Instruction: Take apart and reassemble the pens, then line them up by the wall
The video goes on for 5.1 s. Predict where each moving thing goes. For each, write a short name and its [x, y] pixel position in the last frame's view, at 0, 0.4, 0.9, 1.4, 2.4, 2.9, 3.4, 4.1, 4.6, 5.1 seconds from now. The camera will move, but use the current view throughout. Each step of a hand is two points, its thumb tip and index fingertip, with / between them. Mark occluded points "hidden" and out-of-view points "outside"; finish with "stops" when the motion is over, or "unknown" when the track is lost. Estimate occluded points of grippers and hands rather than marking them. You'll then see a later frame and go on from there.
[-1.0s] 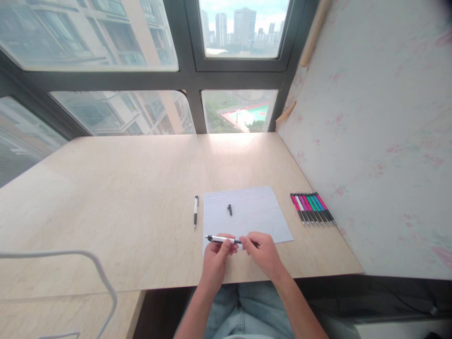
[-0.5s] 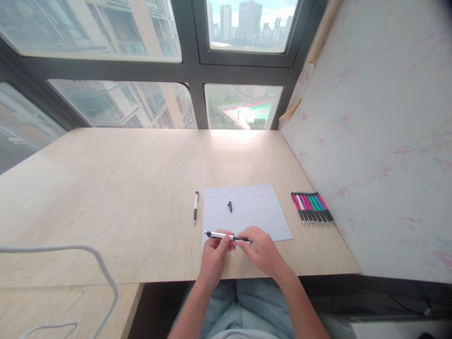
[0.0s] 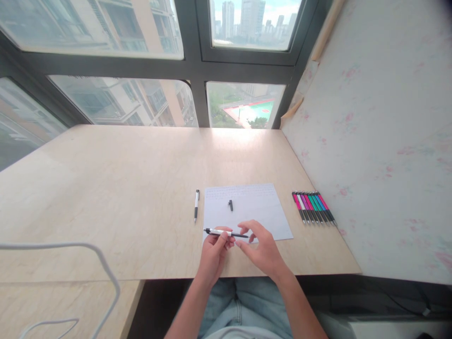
black pen grip section: [239, 235] [240, 233] [239, 234] [240, 232] [245, 229] [250, 228] [259, 222] [244, 209] [237, 205] [235, 205]
right hand: [241, 239]/[239, 233] [242, 238]/[241, 234] [242, 237]/[240, 231] [243, 234]/[241, 230] [253, 232]/[249, 230] [257, 230]/[254, 228] [264, 226]/[262, 224] [249, 213]/[249, 215] [239, 207]/[241, 213] [247, 218]/[242, 227]

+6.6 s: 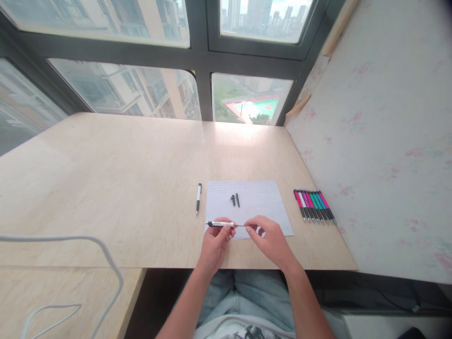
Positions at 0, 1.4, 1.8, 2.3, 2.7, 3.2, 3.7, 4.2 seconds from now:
thin pen ink refill: [240, 225] [240, 225] [240, 226] [238, 223] [239, 223] [241, 224] [247, 230] [247, 203]
right hand: [250, 228]/[244, 229] [250, 228]/[244, 229] [249, 229]/[244, 230] [261, 224]/[256, 223] [247, 202]/[244, 199] [248, 212]/[244, 218] [260, 235]/[256, 239] [252, 210]/[249, 211]

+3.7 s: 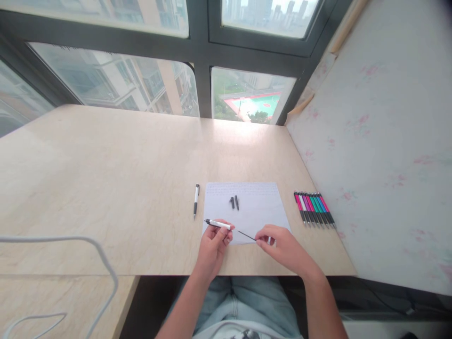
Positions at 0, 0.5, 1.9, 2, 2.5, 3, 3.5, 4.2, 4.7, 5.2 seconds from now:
white pen barrel with black clicker: [218, 224] [218, 225] [228, 226] [228, 226] [222, 225] [221, 226] [221, 225] [236, 228] [240, 226] [236, 231]
thin pen ink refill: [248, 236] [247, 206] [240, 204] stops
left hand: [227, 229]/[226, 225] [227, 230]/[226, 226] [238, 230]/[235, 227] [237, 230]/[235, 227] [228, 230]/[230, 228] [227, 231]/[229, 227] [227, 230]/[230, 227] [244, 238]/[245, 236] [246, 238]/[246, 238] [244, 237]/[243, 235]
right hand: [261, 241]/[256, 245] [252, 213]/[249, 215] [244, 228]/[239, 230] [245, 229]/[240, 230] [252, 208]/[250, 206] [247, 204]/[243, 203] [243, 222]/[238, 224] [240, 230]/[231, 218] [245, 232]/[242, 217] [246, 234]/[242, 231]

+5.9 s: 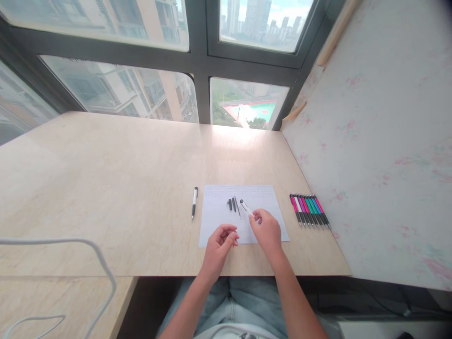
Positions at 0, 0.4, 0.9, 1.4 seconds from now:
left hand: [235, 234]/[237, 230] [231, 234]/[233, 232] [196, 215]/[194, 212] [228, 230]/[230, 229]
right hand: [253, 217]/[253, 219] [259, 218]/[257, 221] [261, 224]/[258, 225] [253, 215]/[253, 210]

